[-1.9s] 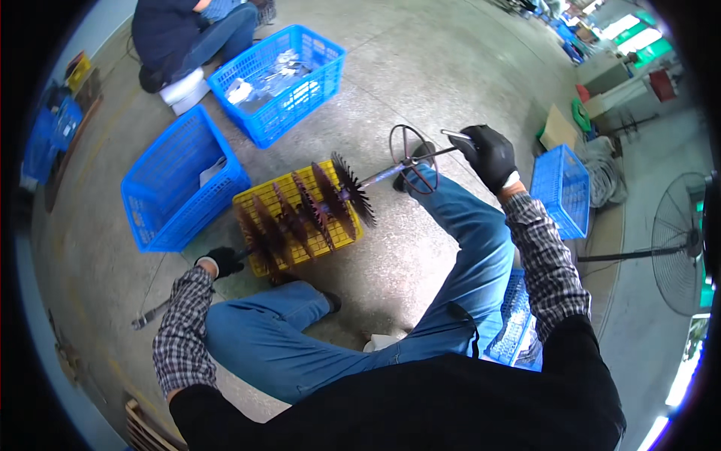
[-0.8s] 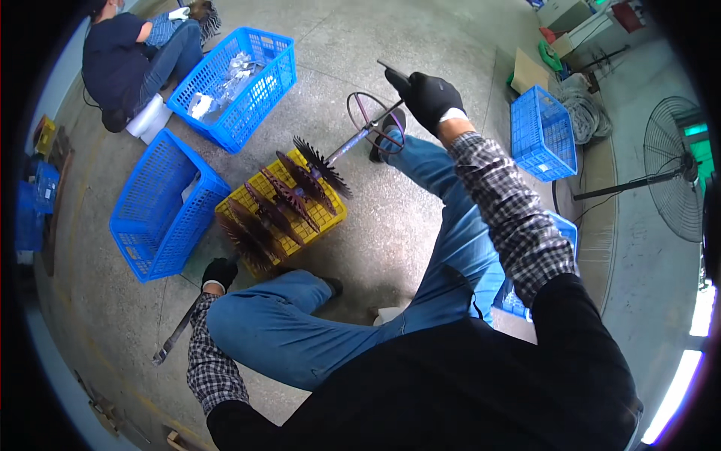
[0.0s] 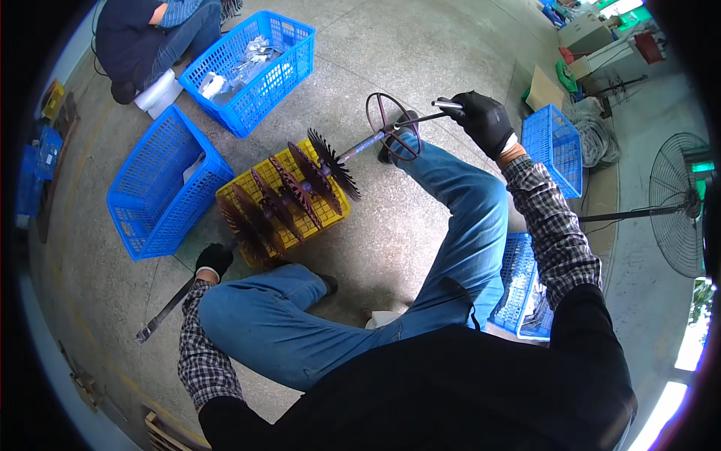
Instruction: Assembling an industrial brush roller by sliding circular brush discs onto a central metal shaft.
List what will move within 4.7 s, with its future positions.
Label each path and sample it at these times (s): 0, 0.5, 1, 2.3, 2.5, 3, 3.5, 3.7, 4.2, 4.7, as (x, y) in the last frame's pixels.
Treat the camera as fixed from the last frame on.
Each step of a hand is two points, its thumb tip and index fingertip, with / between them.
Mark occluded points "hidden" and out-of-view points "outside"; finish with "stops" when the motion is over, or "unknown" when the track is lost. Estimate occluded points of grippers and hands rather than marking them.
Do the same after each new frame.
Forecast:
T-handle socket wrench: (430, 117) (428, 116) (417, 118) (416, 116) (415, 115) (413, 116) (419, 165) (399, 191) (365, 250) (365, 250)
left hand: (230, 255)/(225, 255) (229, 254)/(227, 253) (234, 253)/(229, 258) (217, 263)/(212, 261) (218, 254)/(212, 252) (235, 243)/(228, 243) (231, 239)/(227, 243) (235, 238)/(226, 243) (233, 240)/(232, 244) (221, 228)/(213, 232)
right hand: (457, 114)/(455, 103) (450, 112)/(446, 98) (436, 98)/(448, 103) (430, 93)/(442, 99) (427, 92)/(439, 99) (430, 97)/(436, 98) (441, 139)/(448, 142) (412, 193)/(415, 193) (411, 131)/(410, 139) (414, 61)/(411, 75)

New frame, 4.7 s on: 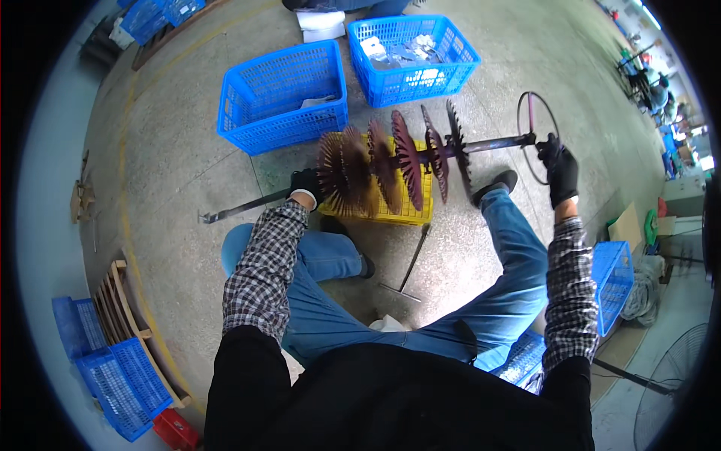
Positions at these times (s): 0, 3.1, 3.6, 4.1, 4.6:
metal shaft with brush discs: (389, 161) (359, 103) (374, 103) (351, 129) (366, 166)
left hand: (314, 161)/(305, 159) (316, 205)/(321, 191) (333, 201)/(339, 183) (336, 183)/(342, 171) (289, 182)/(296, 177)

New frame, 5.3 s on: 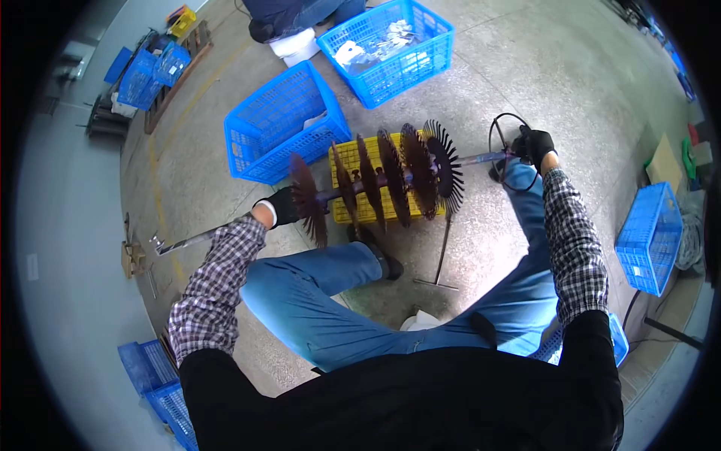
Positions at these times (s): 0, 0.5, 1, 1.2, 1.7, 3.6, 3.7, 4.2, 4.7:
metal shaft with brush discs: (377, 180) (373, 171) (364, 171) (367, 173) (366, 178) (330, 179) (336, 178) (357, 176) (366, 170)
left hand: (309, 213)/(315, 208) (319, 199)/(323, 192) (263, 209)/(261, 190) (261, 216)/(258, 198) (266, 224)/(261, 212) (291, 249)/(289, 235) (296, 251)/(295, 238) (296, 248)/(295, 239) (274, 238)/(278, 230)
right hand: (526, 125)/(521, 138) (508, 104)/(507, 118) (510, 111)/(515, 122) (510, 114)/(517, 119) (510, 99)/(510, 112) unknown

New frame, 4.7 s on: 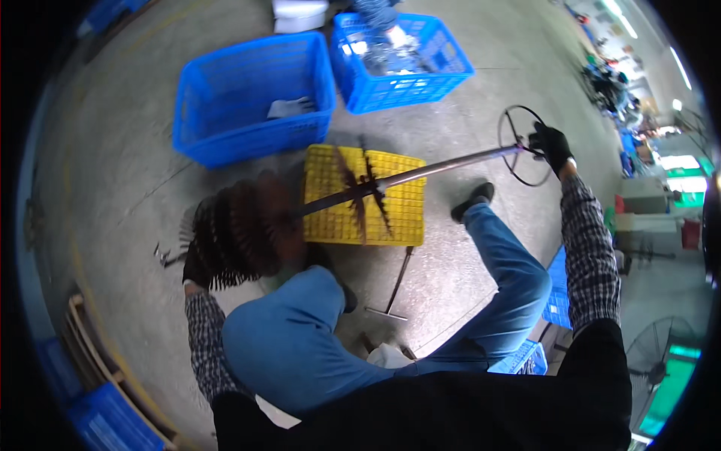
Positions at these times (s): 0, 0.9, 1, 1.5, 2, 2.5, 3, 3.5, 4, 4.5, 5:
metal shaft with brush discs: (344, 196) (302, 199) (303, 198) (336, 205) (335, 191) (336, 199) (335, 196) (339, 181) stops
T-handle socket wrench: (399, 282) (399, 282) (399, 282) (399, 282) (399, 282) (384, 283) (391, 312) (387, 301) (400, 298) (387, 288) (388, 280)
left hand: (201, 251)/(203, 239) (171, 223)/(174, 216) (167, 215)/(172, 207) (225, 198)/(234, 199) (220, 197)/(227, 188) (207, 193)/(227, 190) (208, 201)/(219, 197) (129, 205)/(147, 183) (412, 264)/(413, 258) (384, 237)/(388, 244) (380, 231)/(385, 237)
right hand: (535, 121)/(530, 133) (531, 170)/(525, 172) (532, 172)/(527, 174) (543, 191)/(546, 190) (463, 270)/(464, 277) (377, 284)/(388, 293) (389, 313)/(396, 321) (385, 288)/(395, 288) (400, 299)/(396, 295) (413, 324)/(392, 309) (414, 337)/(406, 305)

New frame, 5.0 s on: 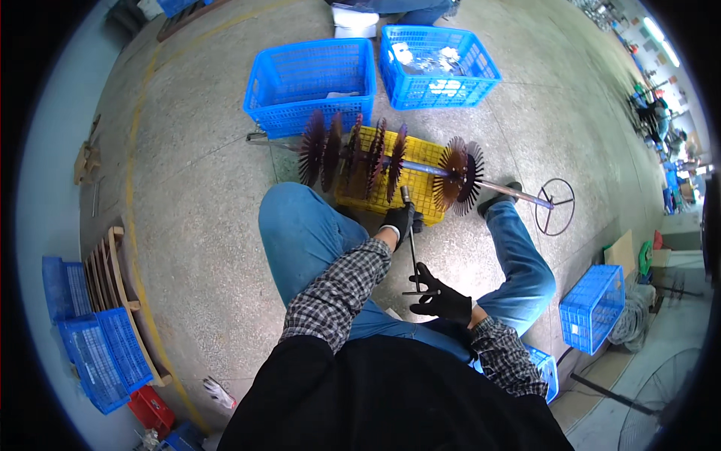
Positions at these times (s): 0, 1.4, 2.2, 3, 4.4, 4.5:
T-handle socket wrench: (411, 240) (404, 220) (388, 213) (387, 214) (394, 223) (393, 223)
left hand: (414, 203)/(418, 211) (388, 194)/(378, 201) (387, 212)/(379, 214) (394, 222)/(389, 231) (400, 225)/(392, 228) (400, 225)/(392, 227)
right hand: (422, 292)/(422, 263) (410, 266)/(407, 255) (392, 257)/(376, 256) (371, 272)/(377, 252) (392, 264)/(381, 263) (392, 262)/(380, 260)

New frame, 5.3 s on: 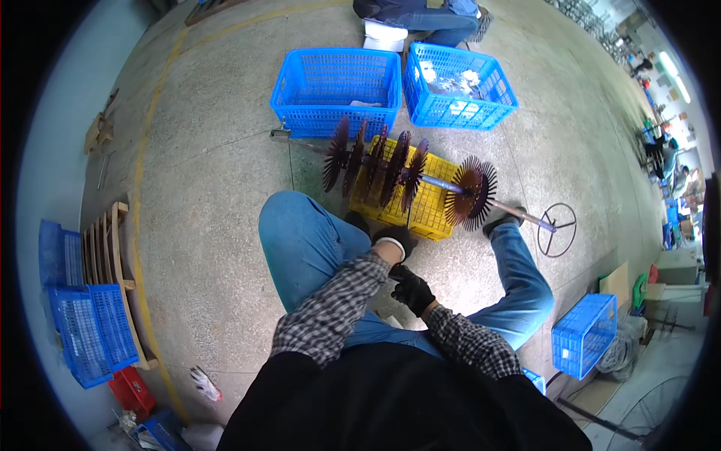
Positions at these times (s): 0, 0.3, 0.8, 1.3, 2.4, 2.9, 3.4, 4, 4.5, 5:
metal shaft with brush discs: (409, 174) (409, 174) (405, 173) (420, 167) (438, 185) (443, 179) (442, 176) (441, 177) (441, 176) hidden
T-handle socket wrench: (407, 227) (401, 233) (404, 227) (426, 225) (471, 247) (499, 279) (456, 245) (456, 240) (455, 241) (466, 244)
left hand: (412, 234)/(403, 235) (267, 137)/(271, 126) (284, 157)/(295, 134) (301, 138)/(299, 133) (286, 167)/(283, 163) (295, 169)/(294, 165) (289, 174)/(287, 166) (289, 178)/(287, 168) (292, 180)/(290, 170) unknown
right hand: (402, 274)/(391, 270) (400, 272)/(389, 268) (404, 271)/(392, 269) (429, 266)/(415, 264) (481, 277)/(466, 279) (518, 317)/(501, 315) (462, 283)/(458, 275) (463, 270)/(451, 267) (473, 270)/(466, 263) (482, 274)/(493, 263)

